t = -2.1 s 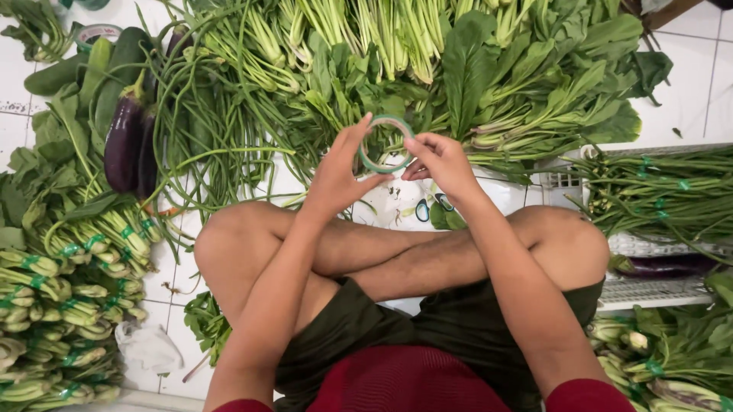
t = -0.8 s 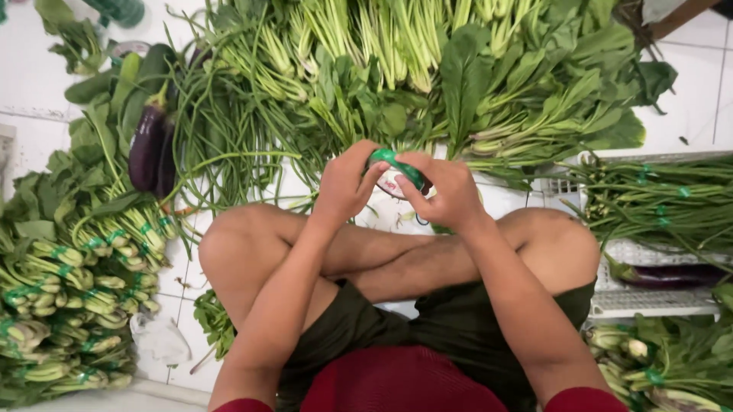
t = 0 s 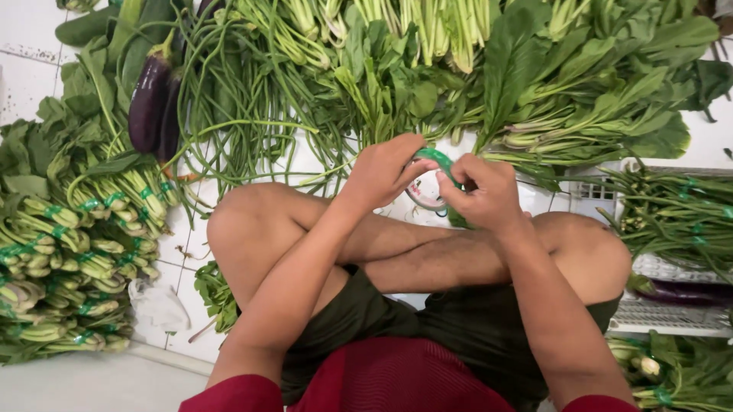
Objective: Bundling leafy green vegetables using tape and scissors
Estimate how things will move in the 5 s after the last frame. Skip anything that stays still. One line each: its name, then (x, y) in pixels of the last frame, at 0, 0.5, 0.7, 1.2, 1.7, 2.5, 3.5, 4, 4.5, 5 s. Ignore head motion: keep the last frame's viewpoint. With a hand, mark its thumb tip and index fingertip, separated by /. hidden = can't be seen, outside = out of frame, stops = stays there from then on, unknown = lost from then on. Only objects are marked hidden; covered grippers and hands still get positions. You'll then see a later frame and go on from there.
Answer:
green tape roll: (433, 179) (419, 171) (414, 170) (414, 178) (416, 183) (413, 174) (436, 199) (423, 206) (418, 186) (412, 166)
bunch of leafy greens: (384, 86) (384, 86) (384, 86) (384, 86) (384, 86) (384, 86) (383, 90) (404, 86) (423, 110) (427, 109)
left hand: (434, 165)/(425, 148) (422, 157)/(413, 149) (419, 155)/(407, 151) (418, 153)/(409, 172) (421, 155)/(407, 174) (416, 145)/(407, 170) (395, 141)/(372, 139) (410, 149)/(394, 141) (406, 157)/(412, 131) (409, 150)/(407, 145)
right hand: (439, 174)/(456, 180) (428, 164)/(438, 162) (424, 164)/(442, 172) (441, 163)/(430, 153) (439, 161)/(437, 162) (442, 163)/(447, 161) (444, 190)/(447, 186) (428, 198)/(430, 195) (417, 175)/(419, 172) (423, 166)/(425, 164)

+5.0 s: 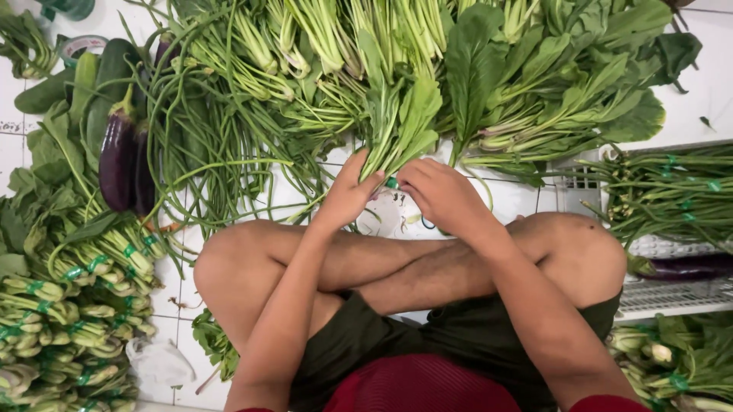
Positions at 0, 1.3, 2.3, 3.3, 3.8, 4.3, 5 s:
green tape roll: (389, 188) (387, 199) (392, 198) (398, 230) (398, 209) (395, 213) (416, 213)
bunch of leafy greens: (396, 126) (406, 122) (407, 121) (408, 151) (407, 93) (426, 112) (435, 113)
left hand: (383, 171)/(382, 166) (348, 162)/(376, 137) (369, 174)/(376, 161) (386, 183)/(366, 177) (363, 144)/(363, 147) (380, 164)/(389, 157) (394, 182)/(394, 164)
right hand: (400, 187)/(402, 183) (398, 190)/(400, 188) (401, 191)/(402, 188) (400, 226)/(402, 225) (407, 207)/(408, 206) (395, 187)/(396, 185) (402, 185)/(405, 180)

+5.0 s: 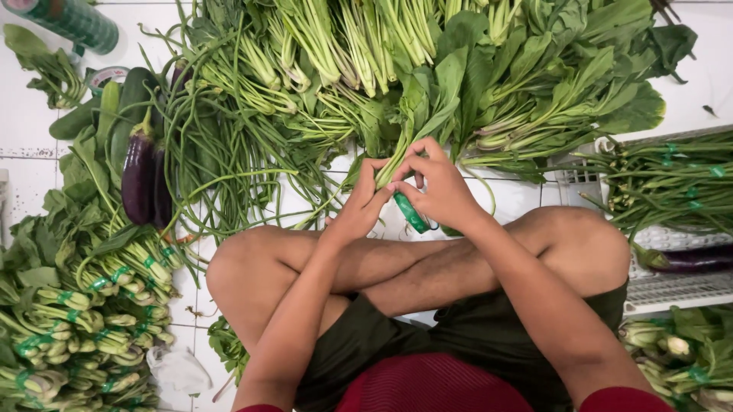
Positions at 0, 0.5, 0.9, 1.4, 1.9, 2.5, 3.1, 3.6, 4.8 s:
green tape roll: (412, 211) (406, 200) (387, 191) (387, 187) (381, 185) (380, 159) (390, 168) (379, 166) (373, 176)
bunch of leafy greens: (424, 114) (419, 113) (396, 107) (391, 109) (405, 134) (433, 119) (442, 118) (441, 115) (433, 113)
left hand: (390, 182)/(389, 166) (369, 173)/(374, 156) (344, 168)/(344, 150) (342, 164)/(347, 145) (358, 168)/(362, 154) (405, 179)/(395, 164) (388, 170)/(391, 151) (362, 160)/(368, 150) (388, 162)/(383, 136)
right hand: (397, 185)/(399, 179) (412, 200)/(417, 195) (385, 215)/(404, 212) (382, 201)/(405, 210) (388, 186)/(379, 182) (402, 157)/(394, 158) (412, 160)/(415, 167) (404, 159)/(406, 158) (407, 157)/(401, 146)

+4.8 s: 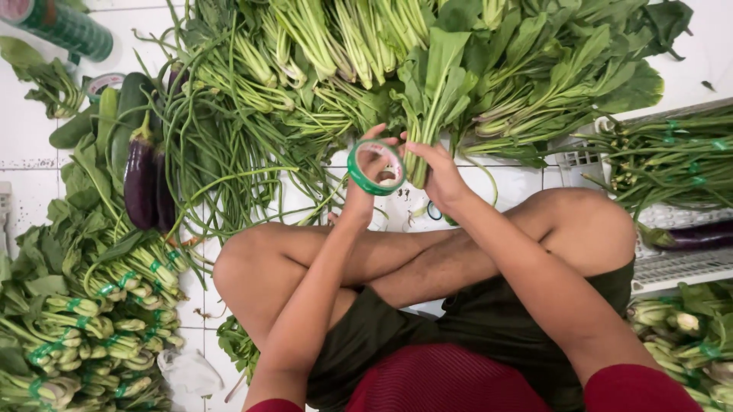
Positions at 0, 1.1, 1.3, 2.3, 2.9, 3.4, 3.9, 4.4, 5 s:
green tape roll: (376, 167) (385, 160) (381, 156) (396, 155) (394, 171) (404, 158) (411, 142) (405, 146) (426, 170)
bunch of leafy greens: (433, 101) (435, 100) (433, 100) (417, 97) (397, 101) (385, 100) (381, 102) (371, 104) (381, 109)
left hand: (390, 152)/(384, 126) (363, 155)/(373, 146) (356, 152)/(366, 142) (374, 136)/(392, 148) (388, 147)/(389, 134) (376, 145)/(382, 142) (382, 165)/(379, 145) (378, 168)/(372, 140) (396, 179)/(383, 149)
right hand: (408, 146)/(402, 136) (407, 140)/(405, 148) (415, 146)/(413, 156) (412, 159)/(406, 153) (410, 159)/(404, 147) (424, 146)/(420, 151) (424, 132)/(426, 138) (416, 142)/(417, 129) (439, 207)/(449, 194)

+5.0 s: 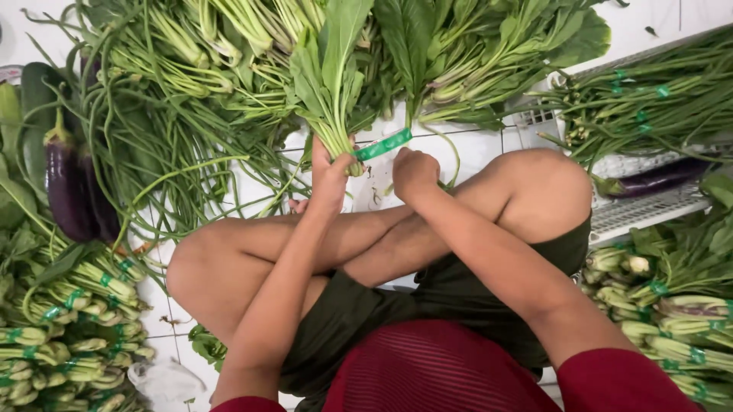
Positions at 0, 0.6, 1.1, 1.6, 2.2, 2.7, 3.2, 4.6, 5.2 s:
green tape roll: (384, 144) (344, 120) (339, 119) (352, 121) (354, 126) (385, 157) stops
bunch of leafy greens: (329, 82) (307, 75) (303, 75) (310, 72) (311, 75) (301, 75) (299, 75) (284, 74) (264, 83)
blue-handled scissors: (397, 181) (399, 178) (359, 202) (359, 189) (359, 186) (360, 187) (402, 158) (377, 136) (377, 136)
left hand: (355, 157)/(337, 126) (327, 134)/(313, 113) (322, 133)/(311, 113) (329, 134)/(319, 112) (330, 138)/(319, 112) (324, 142)/(313, 114) (324, 132)/(312, 114) (338, 145)/(329, 126) (332, 142)/(315, 121)
right hand: (403, 180)/(412, 166) (409, 190)/(393, 167) (353, 217)/(348, 201) (352, 201)/(350, 188) (349, 194)/(353, 181) (348, 196)/(350, 179) (399, 162)/(405, 156) (345, 163)/(350, 153) (347, 164)/(349, 159)

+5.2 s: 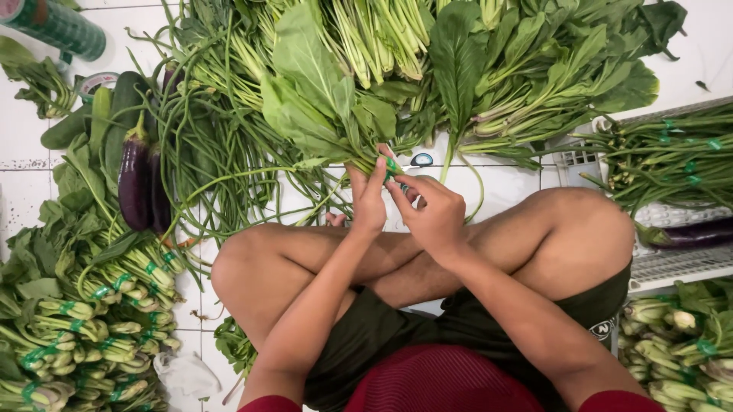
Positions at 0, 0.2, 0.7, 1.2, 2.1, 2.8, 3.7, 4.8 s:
bunch of leafy greens: (326, 103) (325, 103) (328, 110) (329, 113) (325, 119) (324, 114) (340, 107) (414, 120)
left hand: (379, 161)/(365, 141) (380, 162)/(369, 144) (384, 163)/(381, 152) (389, 165)/(381, 150) (386, 166)/(382, 154) (378, 165)/(372, 147) (388, 172)/(383, 146) (406, 185)/(408, 174)
right hand: (392, 183)/(395, 178) (394, 185)/(394, 178) (395, 184)/(394, 183) (401, 181)/(403, 179) (401, 184)/(404, 178) (403, 188)/(403, 185) (407, 179)/(406, 180) (433, 167)/(422, 160)

